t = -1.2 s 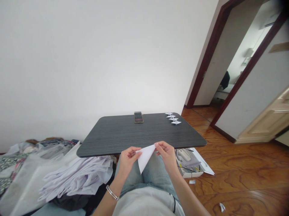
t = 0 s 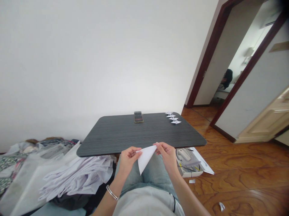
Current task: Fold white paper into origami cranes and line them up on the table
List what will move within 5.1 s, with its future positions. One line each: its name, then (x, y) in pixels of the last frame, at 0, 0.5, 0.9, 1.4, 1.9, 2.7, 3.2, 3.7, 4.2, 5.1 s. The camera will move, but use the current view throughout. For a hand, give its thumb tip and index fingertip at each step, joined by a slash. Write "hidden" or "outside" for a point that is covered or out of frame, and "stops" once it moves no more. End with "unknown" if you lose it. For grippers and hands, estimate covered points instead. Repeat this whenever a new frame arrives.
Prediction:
right hand: (156, 143)/(153, 146) (156, 144)/(155, 145) (155, 145)/(155, 147) (160, 142)/(156, 143) (156, 144)/(156, 146) (161, 141)/(159, 144) (157, 144)/(158, 148) (150, 148)/(149, 147) (150, 147)/(150, 151) (148, 151)/(150, 154)

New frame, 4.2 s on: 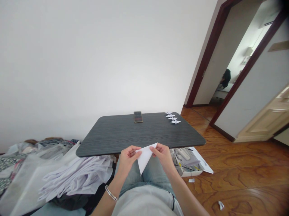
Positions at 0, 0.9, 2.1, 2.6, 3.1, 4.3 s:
white folded paper triangle: (144, 155) (140, 155) (142, 151) (143, 153) (143, 153) (145, 148)
left hand: (142, 152)/(141, 150) (140, 149)/(139, 145) (143, 149)/(139, 144) (144, 152)/(139, 142) (144, 151)/(139, 142) (148, 154)/(146, 145)

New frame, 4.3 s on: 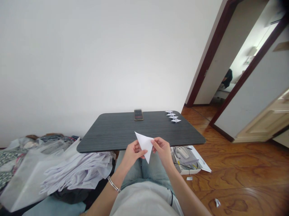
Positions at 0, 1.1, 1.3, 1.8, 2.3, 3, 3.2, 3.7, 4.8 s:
left hand: (149, 151)/(146, 143) (145, 146)/(144, 140) (145, 146)/(144, 141) (144, 145)/(143, 140) (140, 141)/(137, 134) (138, 138)/(134, 135) (139, 138)/(137, 136) (138, 137)/(139, 136) (135, 138)/(134, 136)
right hand: (151, 140)/(152, 143) (150, 141)/(150, 146) (150, 141)/(151, 146) (151, 141)/(153, 149) (150, 142)/(153, 149) stops

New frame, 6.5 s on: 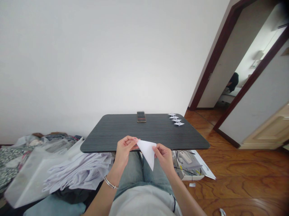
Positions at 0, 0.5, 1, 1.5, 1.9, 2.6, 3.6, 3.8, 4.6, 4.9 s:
white folded paper triangle: (148, 151) (148, 151) (148, 151) (147, 153) (147, 151) (148, 147) (147, 140) (147, 140) (149, 140) (149, 140)
left hand: (139, 140)/(137, 141) (138, 141)/(137, 140) (137, 139)/(135, 136) (140, 140)/(137, 136) (142, 143)/(139, 136) (138, 140)/(135, 138) (137, 141)/(133, 136) (137, 141)/(133, 135) (134, 141)/(129, 136) (134, 141)/(129, 135)
right hand: (153, 147)/(155, 155) (153, 146)/(155, 155) (153, 146)/(155, 155) (149, 148)/(151, 154) (150, 148)/(150, 152) (147, 150)/(144, 150) (154, 145)/(153, 142) (153, 146)/(152, 144) stops

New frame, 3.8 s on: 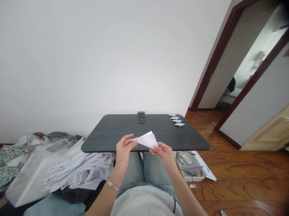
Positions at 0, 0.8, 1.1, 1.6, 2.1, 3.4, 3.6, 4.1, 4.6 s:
left hand: (138, 141)/(134, 136) (135, 141)/(130, 136) (135, 141)/(130, 135) (132, 138)/(128, 133) (136, 140)/(135, 141) (133, 139)/(133, 140) (135, 140)/(132, 140) (138, 143)/(136, 140) (144, 155)/(147, 146)

